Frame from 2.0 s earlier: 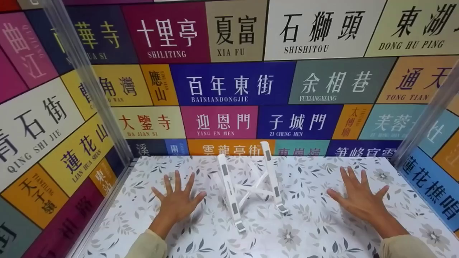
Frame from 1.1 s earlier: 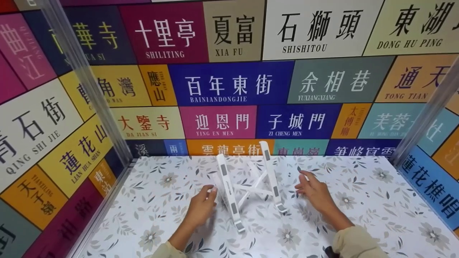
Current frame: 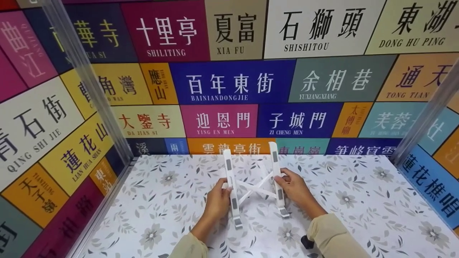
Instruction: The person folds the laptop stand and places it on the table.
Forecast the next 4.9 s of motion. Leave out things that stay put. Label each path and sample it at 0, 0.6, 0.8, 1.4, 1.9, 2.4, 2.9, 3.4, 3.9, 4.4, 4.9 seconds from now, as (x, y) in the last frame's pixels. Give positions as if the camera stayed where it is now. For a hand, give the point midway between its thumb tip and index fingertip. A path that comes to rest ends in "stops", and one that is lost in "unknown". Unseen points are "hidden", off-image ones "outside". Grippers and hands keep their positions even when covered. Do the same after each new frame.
white folding laptop stand: (255, 188) (261, 190) (263, 191) (266, 191) (266, 191) (266, 191) (268, 186) stops
left hand: (236, 180) (242, 176) (243, 178) (246, 179) (246, 179) (246, 179) (254, 179) (257, 179) (262, 178) stops
right hand: (279, 170) (287, 177) (289, 177) (294, 179) (292, 180) (293, 179) (289, 180) (282, 179) (274, 178) stops

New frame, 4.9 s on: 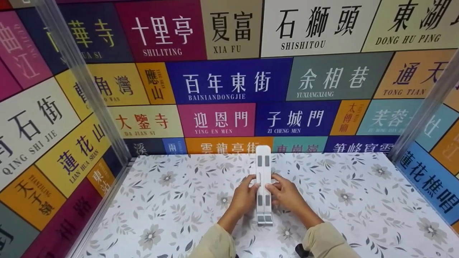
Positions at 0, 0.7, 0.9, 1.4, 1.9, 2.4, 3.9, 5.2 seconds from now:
left hand: (263, 177) (263, 177) (264, 185) (270, 190) (271, 191) (271, 192) (266, 197) (257, 214)
right hand: (269, 177) (270, 177) (272, 171) (270, 142) (261, 143) (262, 143) (274, 148) (274, 174)

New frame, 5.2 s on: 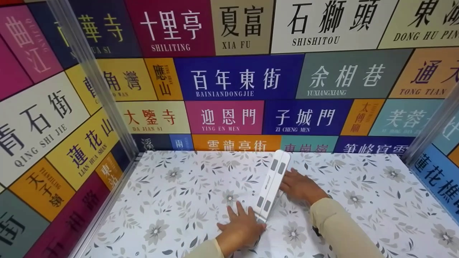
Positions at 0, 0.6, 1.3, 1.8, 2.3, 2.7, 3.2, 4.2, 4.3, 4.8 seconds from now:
white folding laptop stand: (272, 186) (272, 187) (275, 189) (274, 189) (274, 192) (274, 193) (275, 191) (278, 192) stops
left hand: (263, 213) (263, 214) (259, 210) (251, 197) (250, 192) (250, 191) (263, 190) (273, 187) stops
right hand: (281, 173) (282, 178) (292, 185) (300, 198) (301, 211) (301, 211) (303, 213) (310, 211) (310, 211) (308, 216)

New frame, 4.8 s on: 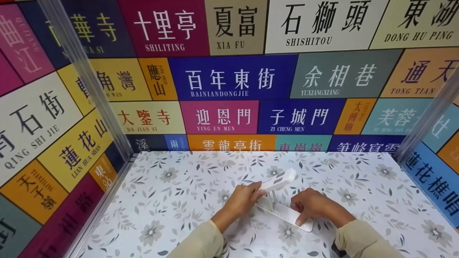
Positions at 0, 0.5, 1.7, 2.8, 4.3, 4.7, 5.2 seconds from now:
white folding laptop stand: (273, 194) (271, 199) (268, 209) (268, 209) (268, 204) stops
left hand: (269, 185) (269, 183) (269, 185) (267, 205) (263, 188) stops
right hand: (302, 214) (297, 224) (274, 238) (274, 202) (273, 189) (273, 186) (272, 184)

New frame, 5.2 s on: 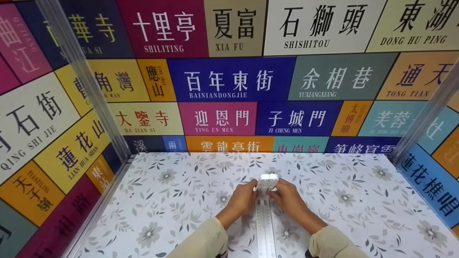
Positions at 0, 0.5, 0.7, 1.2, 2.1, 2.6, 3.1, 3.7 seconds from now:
white folding laptop stand: (265, 204) (265, 202) (265, 209) (267, 214) (265, 218) (265, 217) (267, 204) (266, 196)
left hand: (262, 186) (265, 184) (267, 185) (268, 207) (264, 230) unknown
right hand: (270, 185) (281, 180) (278, 183) (277, 202) (273, 233) (269, 244) (272, 228) (273, 217)

